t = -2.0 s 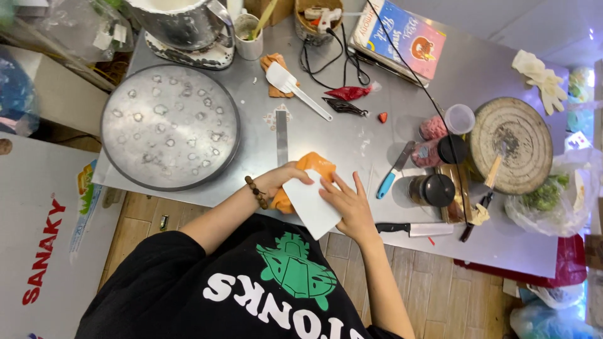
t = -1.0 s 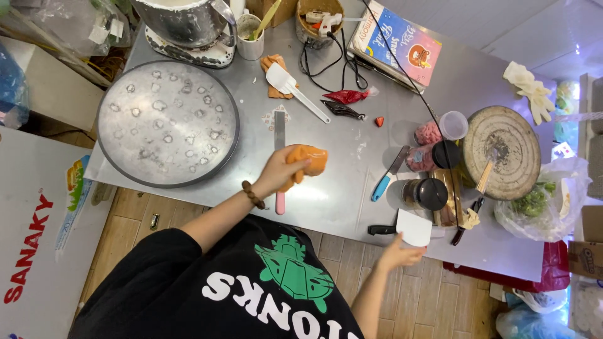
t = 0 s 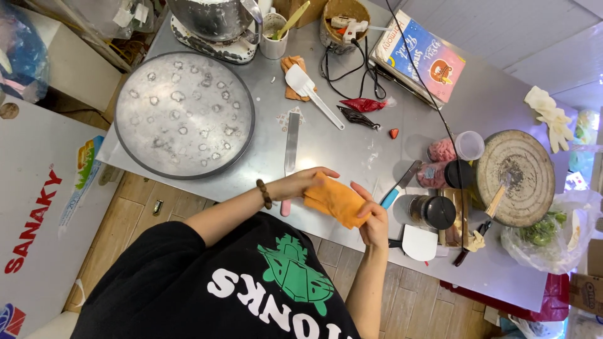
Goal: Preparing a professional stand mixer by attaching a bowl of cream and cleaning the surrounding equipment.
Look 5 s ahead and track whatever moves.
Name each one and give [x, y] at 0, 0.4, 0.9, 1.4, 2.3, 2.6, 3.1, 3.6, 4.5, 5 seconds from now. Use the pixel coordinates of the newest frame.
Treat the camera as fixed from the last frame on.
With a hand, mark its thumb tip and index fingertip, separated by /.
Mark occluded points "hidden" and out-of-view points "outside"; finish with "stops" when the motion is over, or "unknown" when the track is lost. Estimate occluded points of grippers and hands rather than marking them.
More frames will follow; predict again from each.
orange cleaning cloth: [335, 200] [341, 194] [387, 141] [361, 184] [308, 186] [289, 191] [184, 149] [72, 161] [155, 69] [172, 127]
left hand: [323, 179]/[339, 174] [315, 196]/[314, 186] [305, 183]/[305, 179] [299, 201]/[300, 166] [316, 193]/[320, 171] [296, 206]/[292, 174] [156, 134]/[162, 125] [65, 112]/[85, 111] [87, 32]/[73, 27] [107, 147]/[115, 145]
right hand: [360, 215]/[363, 212] [348, 190]/[350, 176] [367, 138]/[382, 123] [348, 185]/[357, 166] [323, 193]/[318, 178] [297, 181]/[303, 166] [216, 156]/[214, 135] [108, 146]/[131, 107] [243, 27]/[257, 23] [249, 185]/[245, 177]

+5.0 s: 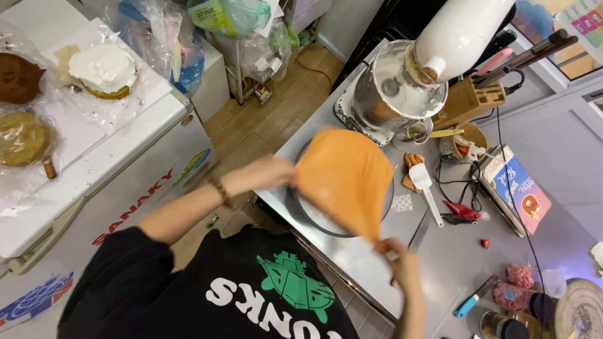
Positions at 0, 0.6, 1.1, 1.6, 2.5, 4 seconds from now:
orange cleaning cloth: [345, 179] [344, 168] [336, 166] [320, 160] [320, 157] [314, 188]
left hand: [293, 176]/[297, 176] [320, 138]/[321, 120] [298, 178]/[297, 158] [282, 189]/[281, 174] [313, 158]/[302, 153] [313, 192]/[317, 183]
right hand: [385, 247]/[383, 240] [378, 188]/[395, 180] [352, 174]/[371, 151] [330, 157]/[338, 142] [353, 202]/[351, 196] [311, 193]/[335, 162]

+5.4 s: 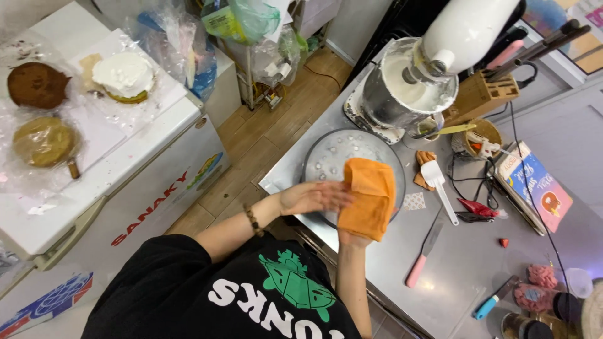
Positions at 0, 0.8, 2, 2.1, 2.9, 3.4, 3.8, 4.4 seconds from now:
orange cleaning cloth: [367, 198] [390, 221] [467, 270] stops
white spatula: [440, 190] [440, 190] [466, 190] [504, 169] [513, 90] [472, 107] stops
left hand: [325, 180]/[354, 190] [399, 211]/[406, 213] [355, 224]/[348, 205] [351, 217]/[345, 201] [343, 191]/[347, 175] [339, 197]/[346, 180] [341, 202]/[348, 185] [345, 213]/[350, 196]
right hand: [391, 205]/[363, 176] [412, 266]/[414, 235] [487, 206]/[483, 200] [522, 181]/[518, 182] [505, 125]/[510, 124] [463, 141]/[470, 131] [463, 141]/[467, 133] [456, 145]/[465, 135]

